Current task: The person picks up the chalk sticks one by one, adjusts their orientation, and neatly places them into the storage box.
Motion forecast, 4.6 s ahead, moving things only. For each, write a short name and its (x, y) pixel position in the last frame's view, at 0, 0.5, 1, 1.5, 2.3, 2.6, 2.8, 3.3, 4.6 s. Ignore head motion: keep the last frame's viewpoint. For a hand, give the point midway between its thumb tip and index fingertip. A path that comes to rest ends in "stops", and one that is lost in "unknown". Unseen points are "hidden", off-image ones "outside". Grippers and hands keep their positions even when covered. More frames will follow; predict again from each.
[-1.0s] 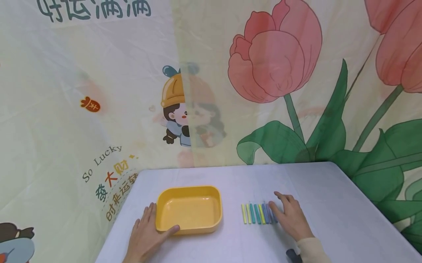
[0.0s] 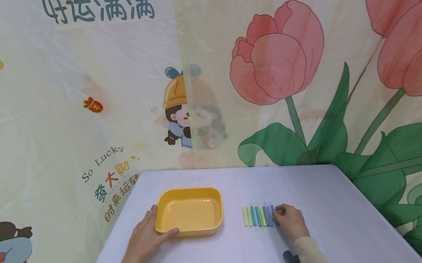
blue chalk stick: (274, 215) (274, 214) (273, 214) (273, 213) (264, 207) (255, 205) (248, 205) (227, 193) (184, 200)
right hand: (275, 213) (275, 216) (274, 215) (273, 215) (264, 209) (256, 205) (248, 205) (226, 192) (183, 200)

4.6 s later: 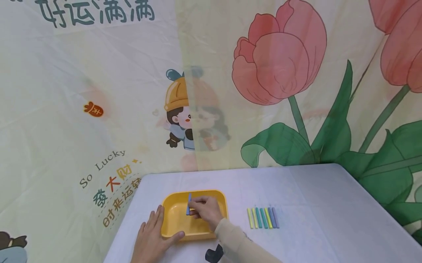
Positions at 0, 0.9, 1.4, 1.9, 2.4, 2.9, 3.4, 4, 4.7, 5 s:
blue chalk stick: (189, 204) (181, 214) (182, 217) stops
right hand: (187, 204) (179, 214) (181, 217) (180, 219) (180, 219) (184, 218) (196, 210) (222, 198) (260, 198) (267, 200)

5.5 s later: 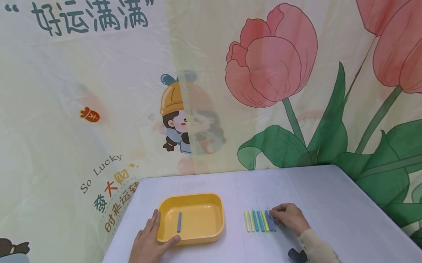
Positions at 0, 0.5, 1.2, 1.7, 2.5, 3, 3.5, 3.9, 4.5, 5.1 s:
purple chalk stick: (273, 221) (273, 221) (271, 220) (270, 219) (267, 218) (257, 220) (242, 218) (231, 218) (221, 203) (199, 197)
right hand: (272, 214) (271, 216) (270, 216) (270, 215) (268, 213) (256, 215) (241, 212) (228, 212) (218, 198) (197, 191)

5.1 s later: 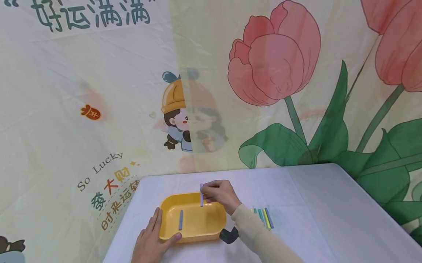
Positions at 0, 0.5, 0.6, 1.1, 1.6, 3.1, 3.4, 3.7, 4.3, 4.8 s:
purple chalk stick: (202, 195) (192, 204) (190, 206) (187, 215) (185, 221) stops
right hand: (199, 189) (189, 198) (189, 200) (184, 210) (183, 219) (189, 217) (193, 215) (201, 212) (229, 207) (257, 204)

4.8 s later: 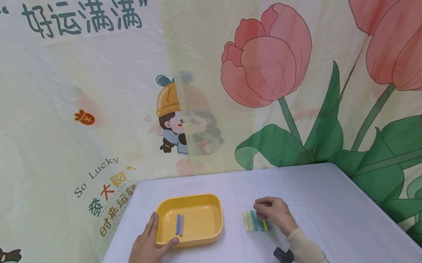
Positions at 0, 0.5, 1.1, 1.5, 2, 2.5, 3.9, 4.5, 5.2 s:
blue chalk stick: (268, 225) (268, 225) (266, 220) (266, 219) (265, 218) (265, 218) (240, 207) (216, 208) (192, 211)
right hand: (253, 205) (267, 211) (265, 218) (266, 218) (264, 216) (265, 216) (240, 204) (215, 204) (191, 208)

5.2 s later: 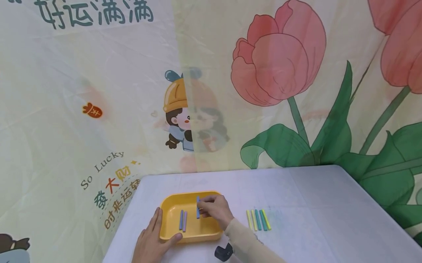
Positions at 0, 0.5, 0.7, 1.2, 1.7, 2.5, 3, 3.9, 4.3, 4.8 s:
blue chalk stick: (198, 208) (192, 212) (190, 215) (189, 219) stops
right hand: (196, 205) (190, 209) (188, 213) (187, 219) (186, 219) (190, 217) (198, 213) (224, 208) (245, 207) (264, 206)

